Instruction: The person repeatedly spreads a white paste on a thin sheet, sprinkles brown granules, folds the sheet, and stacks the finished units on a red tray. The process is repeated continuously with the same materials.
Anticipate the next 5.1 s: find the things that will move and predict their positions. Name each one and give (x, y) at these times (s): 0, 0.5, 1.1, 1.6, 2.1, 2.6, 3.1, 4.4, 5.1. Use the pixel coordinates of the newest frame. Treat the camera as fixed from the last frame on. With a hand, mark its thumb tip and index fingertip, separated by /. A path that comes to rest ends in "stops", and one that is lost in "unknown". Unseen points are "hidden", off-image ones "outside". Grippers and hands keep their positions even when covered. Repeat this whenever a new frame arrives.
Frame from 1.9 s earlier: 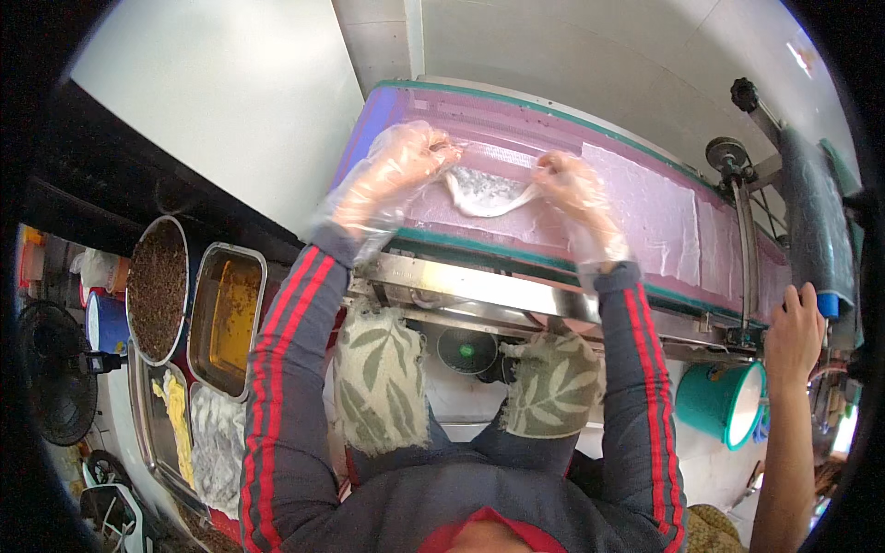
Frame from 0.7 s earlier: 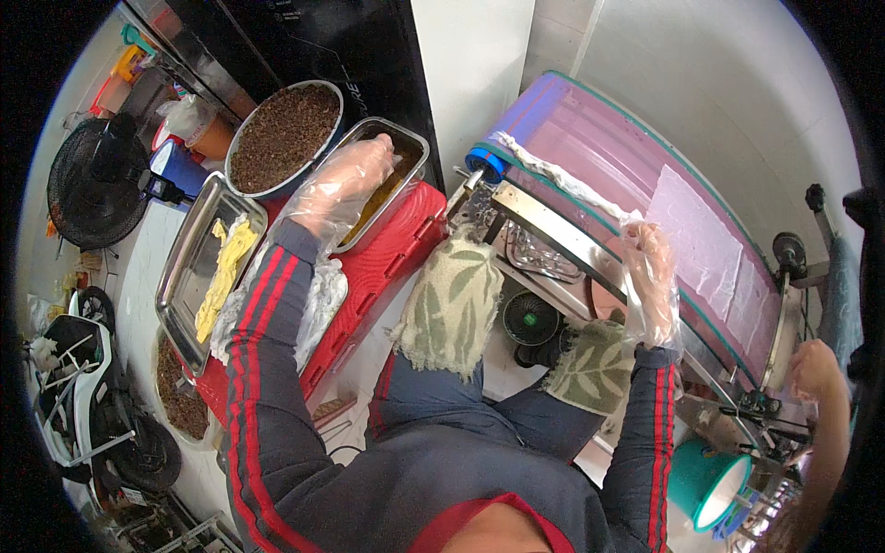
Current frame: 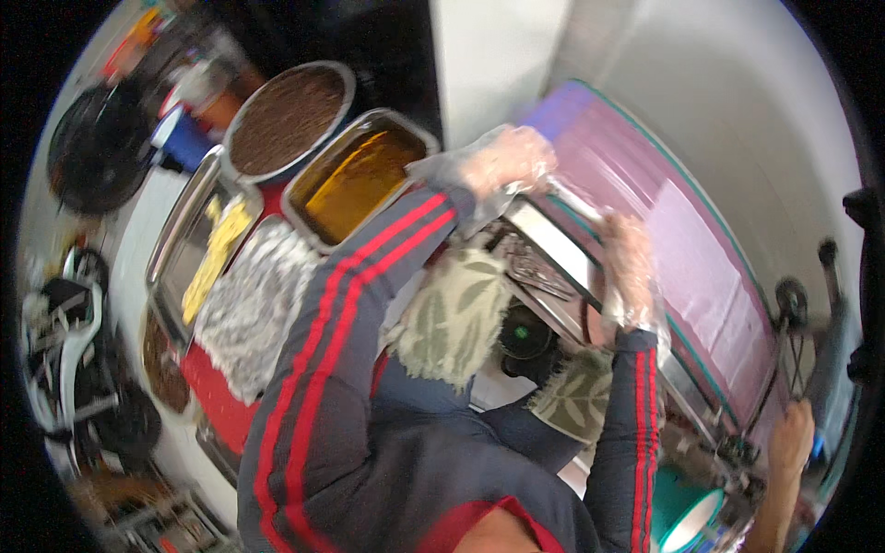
white rice sheet with filling: (574, 200) (355, 227) (248, 276) hidden hidden hidden hidden hidden hidden
white rice sheet with filling: (689, 260) (689, 260) (689, 260) (689, 260) (689, 260) (689, 260) (651, 209) (586, 204) (569, 193)
left hand: (541, 188)/(541, 176) (300, 268)/(316, 245) (281, 101)/(267, 78) (269, 110)/(269, 102) (665, 257)/(662, 243) (605, 126)/(599, 121) (623, 174)/(610, 163) (421, 124)/(420, 118) (597, 242)/(606, 229)
right hand: (603, 227)/(605, 227) (464, 226)/(451, 207) (365, 288)/(337, 266) (475, 285)/(475, 262) (601, 311)/(612, 299) (688, 233)/(697, 236) (660, 215)/(664, 216) (653, 277)/(658, 266) (616, 241)/(620, 226)

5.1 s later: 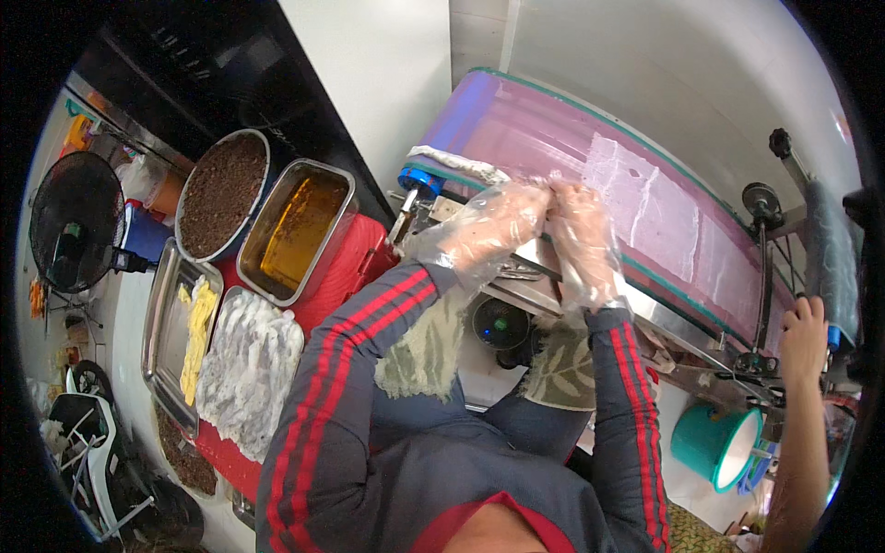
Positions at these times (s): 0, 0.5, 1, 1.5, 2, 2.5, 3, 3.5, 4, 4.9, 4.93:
white rice sheet with filling: (495, 176) (490, 166) (223, 347) hidden hidden hidden hidden hidden hidden hidden hidden
torn white rice sheet: (639, 207) (639, 207) (639, 207) (639, 207) (639, 207) (639, 207) (581, 146) (572, 174) (575, 171) (576, 180) (572, 179)
left hand: (533, 212)/(539, 197) (440, 189)/(444, 162) (192, 362)/(182, 353) (213, 203)/(208, 188) (234, 143)/(234, 135) (512, 111)/(509, 103) (524, 143)/(516, 133) (505, 173)/(496, 157) (533, 177)/(522, 171) (535, 179)/(516, 167) (534, 180)/(515, 167)
right hand: (553, 204)/(553, 189) (533, 183)/(523, 170) (271, 336)/(251, 322) (427, 293)/(415, 267) (622, 180)/(629, 159) (608, 154)/(623, 155) (576, 165)/(581, 165) (596, 209)/(607, 173) (587, 184)/(586, 175) (682, 202)/(685, 205) (677, 208)/(681, 213)

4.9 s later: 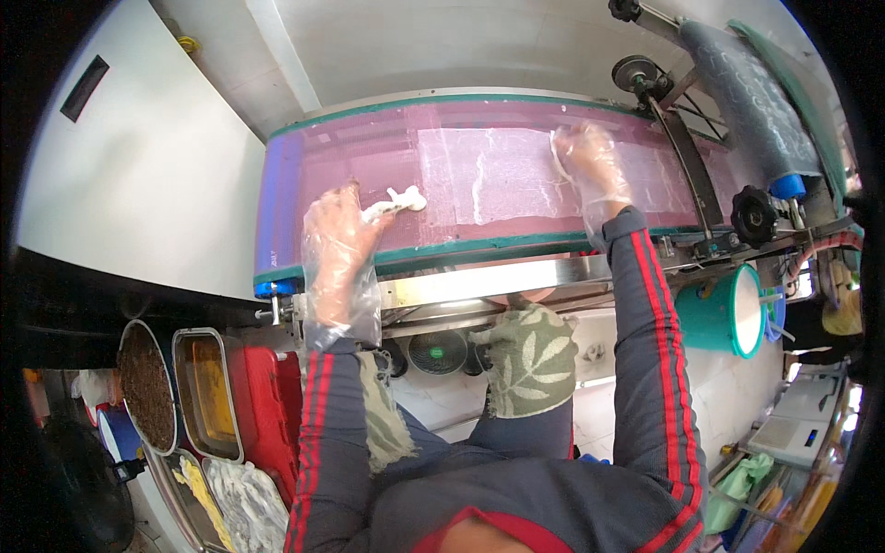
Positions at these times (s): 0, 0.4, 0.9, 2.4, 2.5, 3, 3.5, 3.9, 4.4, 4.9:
torn white rice sheet: (398, 203) (355, 207) (320, 149) (429, 204) (420, 204) (403, 206) (403, 206) (407, 208) (254, 447) outside
torn white rice sheet: (495, 176) (468, 174) (527, 194) (433, 217) (426, 217) (416, 208) (416, 208) (417, 210) (268, 408) outside
left hand: (381, 208)/(357, 207) (350, 206)/(347, 212) (344, 159)/(338, 143) (379, 236)/(380, 215) (358, 244)/(361, 219) (195, 354)/(198, 354) (417, 232)/(406, 212) (393, 225)/(375, 204) (232, 457)/(232, 400) outside
right hand: (550, 139)/(558, 139) (521, 153)/(519, 150) (615, 174)/(603, 167) (486, 227)/(489, 212) (485, 229)/(485, 209) (480, 199)/(484, 179) (484, 204)/(494, 179) (482, 202)/(493, 176) (487, 181)/(492, 159) (481, 174)/(487, 151)

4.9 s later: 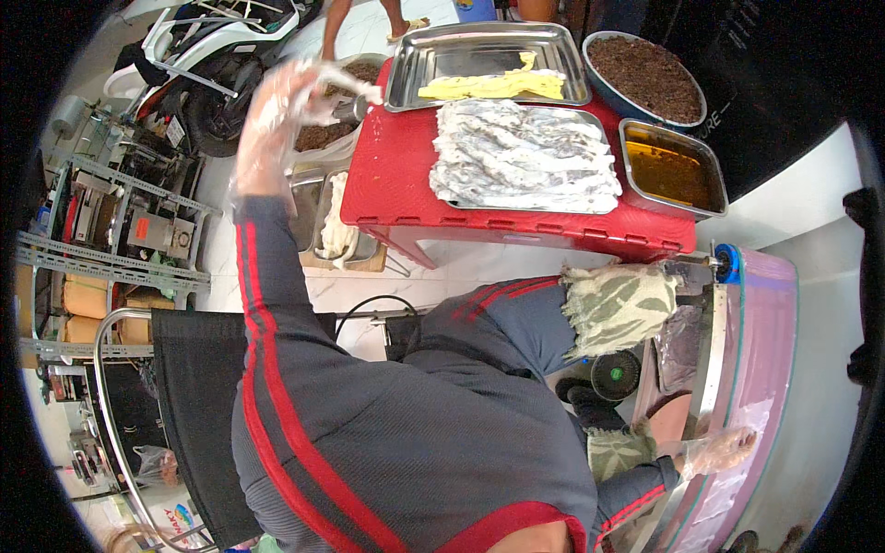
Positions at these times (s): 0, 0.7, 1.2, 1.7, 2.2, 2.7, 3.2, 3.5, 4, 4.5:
torn white rice sheet: (733, 470) (733, 470) (733, 470) (733, 470) (758, 413) (804, 427) (794, 439) (787, 435) (810, 401) (814, 359)
torn white rice sheet: hidden (747, 514) (747, 514) (747, 514) (747, 514) (747, 514) (747, 514) (747, 514) (747, 514) (761, 466)
left hand: (317, 73)/(323, 72) (614, 38)/(616, 32) (775, 322)/(777, 316) (779, 360)/(776, 350) (749, 382)/(770, 367) (799, 414)/(797, 414) (810, 403)/(794, 405) (790, 374)/(776, 381) (823, 319)/(814, 335) (821, 295)/(815, 305)
right hand: (747, 429)/(755, 433) (743, 472)/(752, 481) (763, 438)/(760, 435) (729, 455)/(725, 462) (742, 436)/(738, 439) (780, 435)/(778, 429) outside (713, 548)/(712, 550) (739, 485)/(738, 488) (753, 474)/(748, 473)

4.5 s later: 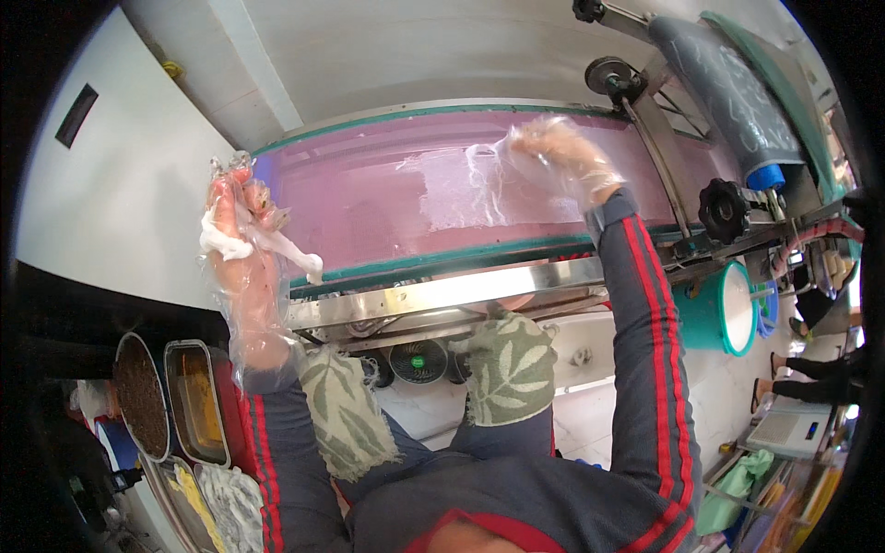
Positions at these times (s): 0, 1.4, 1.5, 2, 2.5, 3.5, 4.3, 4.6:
torn white rice sheet: (256, 242) (410, 174) (399, 159) (363, 191) (327, 277) (327, 277) (181, 500) outside
torn white rice sheet: (487, 184) (427, 147) (420, 178) (366, 194) (327, 277) (327, 277) (181, 500) outside
left hand: (218, 187)/(243, 173) (368, 156)/(365, 149) (360, 167)/(355, 153) (363, 206)/(356, 200) (271, 280)/(269, 265) (456, 244)/(463, 213) (172, 458)/(177, 434) unknown
right hand: (515, 138)/(515, 142) (513, 160)/(521, 150) (484, 172)/(495, 155) (408, 205)/(420, 193) (492, 220)/(474, 203) (466, 208)/(470, 192) (470, 192)/(472, 176) (455, 184)/(456, 169)

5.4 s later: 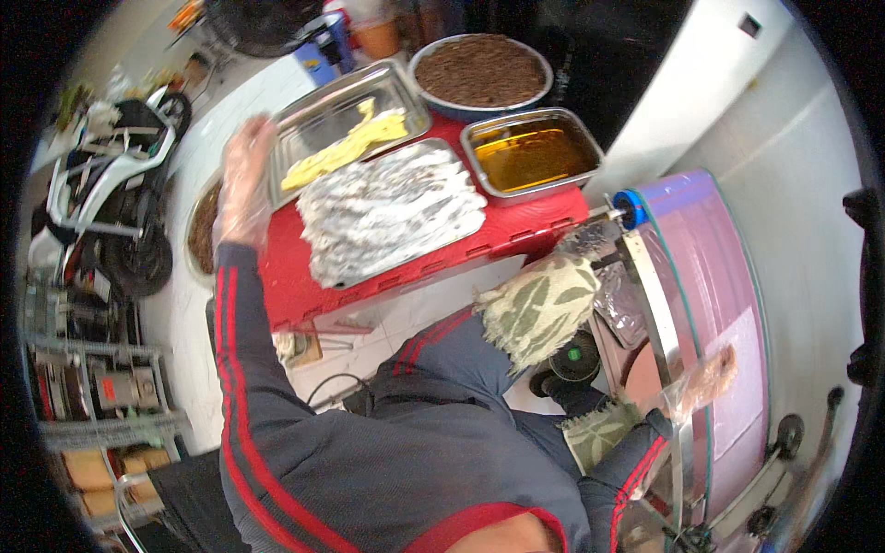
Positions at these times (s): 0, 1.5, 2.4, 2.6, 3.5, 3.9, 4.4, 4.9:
white rice sheet with filling: (736, 387) (736, 387) (706, 331) (717, 328) (697, 317) (687, 300) (687, 300) (663, 257)
left hand: (271, 133)/(267, 125) (729, 398)/(739, 390) (722, 289)/(723, 275) (736, 285)/(728, 283) (697, 289)/(698, 283) (659, 226)/(658, 219) (584, 139)/(575, 139) (681, 320)/(689, 309)
right hand: (724, 355)/(730, 349) (725, 431)/(733, 428) (739, 349)/(736, 365) (745, 356)/(741, 357) (710, 342)/(713, 339) (709, 372)/(717, 365) (715, 379)/(719, 376) (698, 339)/(707, 330)

